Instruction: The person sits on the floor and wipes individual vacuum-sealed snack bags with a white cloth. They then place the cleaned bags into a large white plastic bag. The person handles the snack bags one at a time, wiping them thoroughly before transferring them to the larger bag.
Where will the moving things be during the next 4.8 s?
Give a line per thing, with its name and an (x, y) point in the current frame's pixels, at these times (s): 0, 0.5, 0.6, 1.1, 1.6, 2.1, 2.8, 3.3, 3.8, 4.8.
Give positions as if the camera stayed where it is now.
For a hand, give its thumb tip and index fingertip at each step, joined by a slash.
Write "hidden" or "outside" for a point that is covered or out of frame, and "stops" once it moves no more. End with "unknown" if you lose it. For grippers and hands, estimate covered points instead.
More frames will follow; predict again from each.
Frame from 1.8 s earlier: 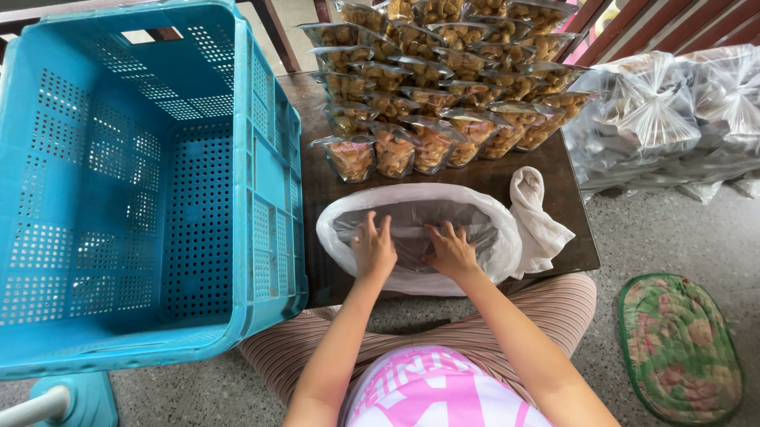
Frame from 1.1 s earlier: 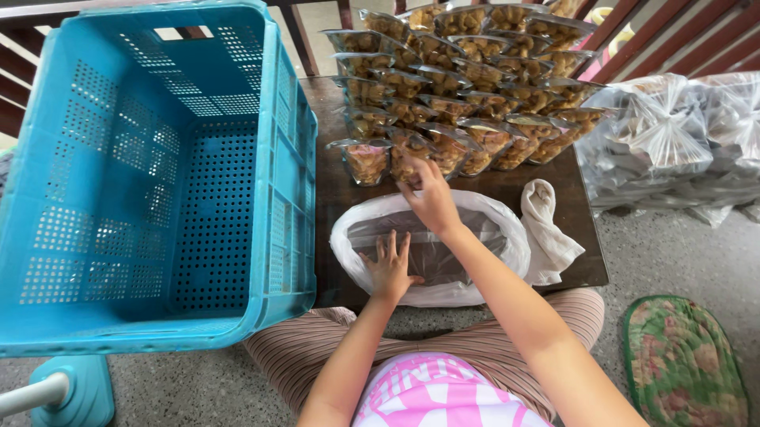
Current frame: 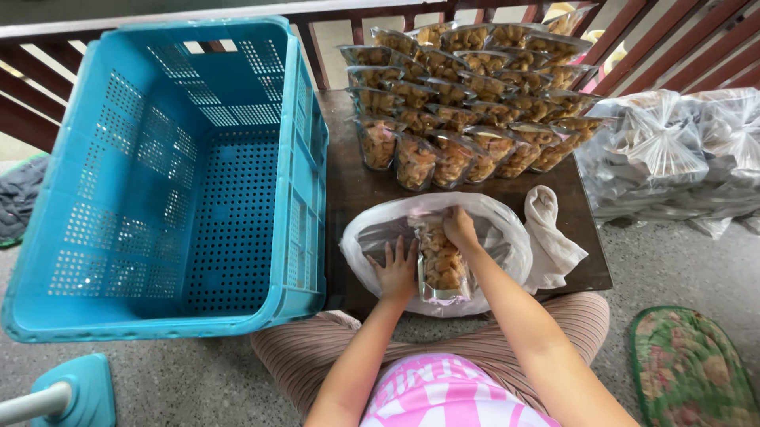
clear snack pouch: (441, 257) (461, 247) stops
clear snack pouch: (414, 163) (414, 163) (414, 163) (447, 167) (441, 244) (427, 234) (432, 252) stops
clear snack pouch: (452, 160) (452, 160) (452, 160) (452, 160) (452, 160) (452, 160) (457, 151) (421, 224) (405, 237) (417, 240)
clear snack pouch: (487, 154) (487, 154) (487, 154) (487, 154) (487, 154) (487, 154) (487, 154) (487, 154) (487, 154) (455, 191)
left hand: (420, 273)/(415, 234) (426, 288)/(412, 238) (427, 286)/(418, 238) (423, 232)/(383, 198) (423, 246)/(424, 240) (413, 268)/(404, 241) (419, 227)/(400, 201) (405, 215)/(409, 211) (398, 236)/(368, 223) (453, 214)/(418, 167)
right hand: (444, 210)/(446, 205) (438, 182)/(451, 162) (434, 166)/(442, 146) (490, 148)/(493, 146) (431, 257)/(446, 228) (416, 241)/(429, 212) (486, 140)/(486, 137) (417, 238)/(431, 204) (402, 251)/(416, 229) (495, 150)/(496, 137)

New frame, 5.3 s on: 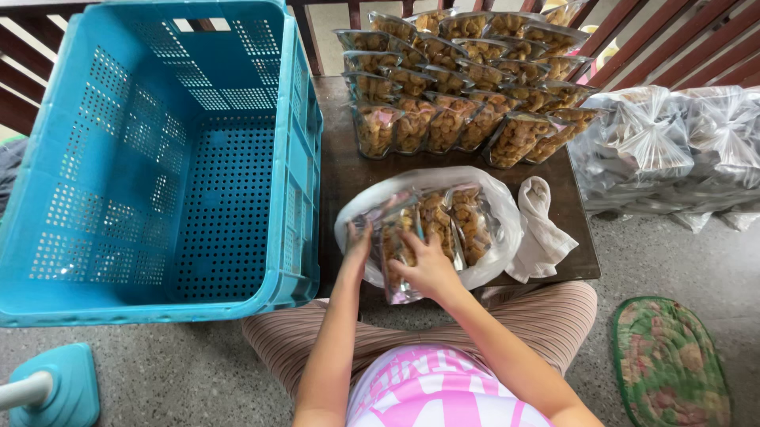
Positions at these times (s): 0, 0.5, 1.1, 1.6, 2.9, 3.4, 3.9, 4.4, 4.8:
large white plastic bag: (427, 230) (427, 230) (427, 230) (427, 230) (427, 230) (434, 217) (437, 222) stops
clear snack pouch: (400, 247) (389, 222) (389, 232) stops
clear snack pouch: (514, 140) (514, 140) (526, 144) (512, 215) (459, 209) (460, 201) stops
left hand: (372, 214)/(349, 217) (387, 226)/(371, 227) (427, 242)/(419, 228) (514, 239)/(497, 189) (398, 228)/(411, 212) (486, 235)/(495, 215) (478, 250)/(492, 249) (488, 255)/(498, 230) (494, 248)/(501, 226)
right hand: (394, 265)/(403, 232) (385, 238)/(388, 208) (549, 137)/(550, 129) (554, 191)/(561, 174) (426, 228)/(445, 205) (522, 238)/(517, 238) (522, 212)/(519, 219) (521, 206)/(525, 209) (515, 196)/(520, 194)

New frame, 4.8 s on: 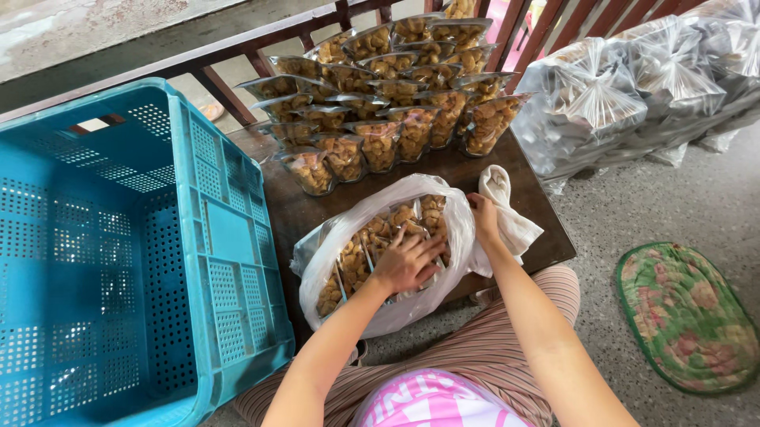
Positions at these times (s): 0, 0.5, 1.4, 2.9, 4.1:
large white plastic bag: (386, 254) (376, 251) (371, 253) (375, 257) (361, 261)
left hand: (442, 269)/(445, 243) (426, 263)/(431, 243) (425, 269)/(432, 252) (290, 266)/(291, 262) (315, 313)/(311, 300)
right hand: (459, 202)/(464, 197) (438, 173)/(437, 173) (434, 263)/(450, 246) (333, 326)/(318, 289) (328, 315)/(317, 286)

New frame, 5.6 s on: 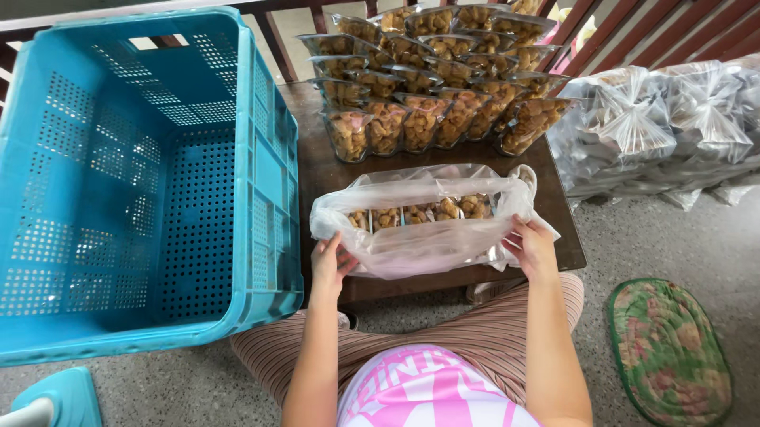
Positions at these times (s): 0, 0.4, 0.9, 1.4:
left hand: (336, 237)/(338, 241) (306, 241)/(326, 227) (347, 197)/(333, 194) (318, 185)/(328, 195)
right hand: (517, 215)/(510, 222) (521, 216)/(513, 212) (503, 186)/(506, 192) (533, 176)/(522, 180)

